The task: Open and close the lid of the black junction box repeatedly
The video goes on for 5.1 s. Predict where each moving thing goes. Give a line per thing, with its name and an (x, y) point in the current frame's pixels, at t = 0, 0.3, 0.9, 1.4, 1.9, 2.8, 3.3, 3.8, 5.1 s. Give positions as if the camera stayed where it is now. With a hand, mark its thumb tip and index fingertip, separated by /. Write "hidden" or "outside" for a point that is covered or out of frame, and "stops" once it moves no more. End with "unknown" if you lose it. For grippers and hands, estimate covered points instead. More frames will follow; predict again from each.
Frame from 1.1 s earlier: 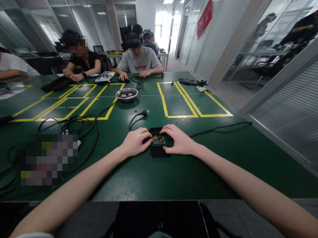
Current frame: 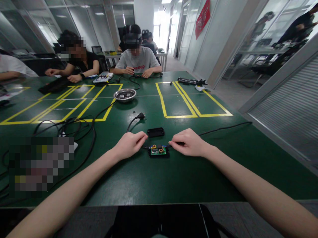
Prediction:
black junction box lid: (156, 132) (156, 132) (156, 132) (156, 132) (156, 131) (159, 135) (159, 138) (160, 142) (159, 142)
black junction box base: (159, 154) (159, 154) (160, 155) (160, 152) (159, 149) (160, 148) (160, 148) (161, 148) (159, 146)
circuit board with black power cord: (158, 151) (159, 151) (159, 153) (159, 150) (159, 146) (160, 145) (159, 146) (160, 147) (159, 144)
left hand: (146, 137)/(146, 141) (147, 141)/(147, 144) (149, 142)/(148, 144) (149, 140)/(150, 137) (149, 137)/(149, 133) (153, 152)/(149, 139) (153, 152)/(154, 135) (153, 152)/(153, 141) (156, 150)/(154, 142)
right hand: (169, 142)/(180, 149) (168, 145)/(178, 151) (172, 148)/(172, 153) (167, 141)/(163, 139) (167, 138)/(162, 133) (165, 140)/(161, 133) (165, 143)/(166, 138) (169, 145)/(168, 143) (163, 149)/(159, 143)

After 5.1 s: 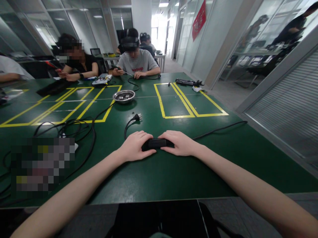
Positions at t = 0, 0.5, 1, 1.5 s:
left hand: (155, 149)/(153, 142) (157, 149)/(157, 141) (155, 142)/(156, 141) (157, 146)/(150, 142)

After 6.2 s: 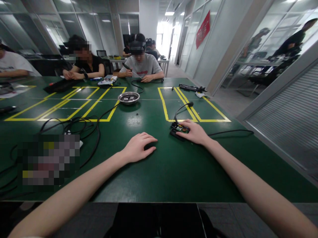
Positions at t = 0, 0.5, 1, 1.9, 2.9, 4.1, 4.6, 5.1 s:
black junction box lid: (179, 128) (158, 147) (159, 137) stops
black junction box base: (177, 134) (165, 164) (164, 157) (164, 157) (164, 157) (162, 150) (161, 146) (162, 147)
circuit board with black power cord: (181, 129) (165, 149) (163, 148) (161, 145) (162, 153) (160, 148) (159, 144) (159, 145)
left hand: (155, 148)/(158, 143) (161, 163)/(162, 142) (158, 157)/(157, 147) (152, 143)/(153, 145) (152, 142)/(151, 146) (150, 140)/(148, 144) (150, 137)/(152, 131) (155, 151)/(152, 142)
right hand: (176, 133)/(176, 126) (163, 156)/(158, 147) (163, 152)/(160, 147) (163, 151)/(162, 143) (174, 145)/(183, 150) (168, 140)/(164, 140) (167, 137)/(165, 130) (166, 138)/(165, 134)

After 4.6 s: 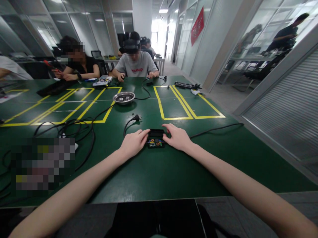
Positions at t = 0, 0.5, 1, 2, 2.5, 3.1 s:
black junction box lid: (157, 133) (157, 135) (156, 136) (157, 141) (153, 140) (156, 139)
left hand: (147, 136)/(149, 131) (152, 150)/(149, 141) (151, 150)/(151, 135) (154, 146)/(156, 140) (156, 144)/(154, 144) (154, 145)/(153, 141)
right hand: (164, 135)/(162, 129) (163, 137)/(161, 133) (163, 139)/(162, 135) (158, 146)/(156, 140) (160, 144)/(155, 142) (158, 145)/(156, 139)

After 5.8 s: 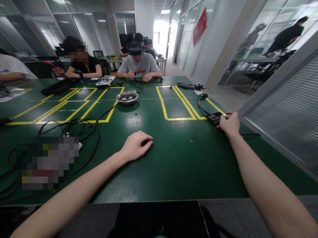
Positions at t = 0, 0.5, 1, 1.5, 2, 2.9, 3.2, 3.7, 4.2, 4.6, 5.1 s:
black junction box lid: hidden (215, 117) (200, 118) (158, 141) (155, 137) (157, 134) stops
black junction box base: hidden (215, 122) (199, 123) (160, 163) (163, 164) (159, 155) stops
circuit board with black power cord: hidden (219, 116) (204, 119) (161, 151) (161, 153) (159, 145) (159, 143) (158, 144) (159, 144) (159, 142) (160, 150)
left hand: (151, 142)/(153, 142) (151, 142)/(153, 143) (152, 142)/(153, 143) (155, 150)/(154, 149) (154, 151)/(152, 152) (152, 143)/(152, 143) (152, 143)/(152, 143) (150, 145)/(152, 143) (150, 144)/(153, 143) (147, 137)/(138, 146) (146, 142)/(136, 150)

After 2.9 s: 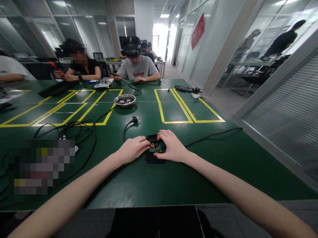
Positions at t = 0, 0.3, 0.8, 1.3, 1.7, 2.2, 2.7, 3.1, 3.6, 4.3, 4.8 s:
black junction box base: (156, 159) (156, 159) (156, 159) (156, 159) (156, 159) (156, 159) (156, 156) (156, 158) (156, 155) (156, 151) (156, 152)
circuit board with black power cord: (156, 148) (155, 147) (155, 148) (155, 148) (155, 146) (156, 154) (156, 153) (156, 155) (156, 153) (156, 149) (156, 149)
left hand: (149, 147)/(149, 146) (148, 146)/(149, 146) (146, 148)/(149, 147) (147, 148)/(149, 147) (143, 140)/(135, 150) (143, 146)/(132, 154) (143, 148)/(134, 155) (143, 149)/(133, 156) (143, 148)/(139, 154) (145, 144)/(149, 139) (149, 157)/(150, 146)
right hand: (155, 154)/(157, 143) (154, 153)/(156, 143) (153, 152)/(157, 142) (166, 147)/(166, 147) (168, 145)/(166, 145) (168, 148)/(168, 152) (167, 150)/(168, 154) (166, 150)/(168, 154) (165, 147)/(170, 153) (165, 144)/(164, 139) (164, 143)/(159, 143)

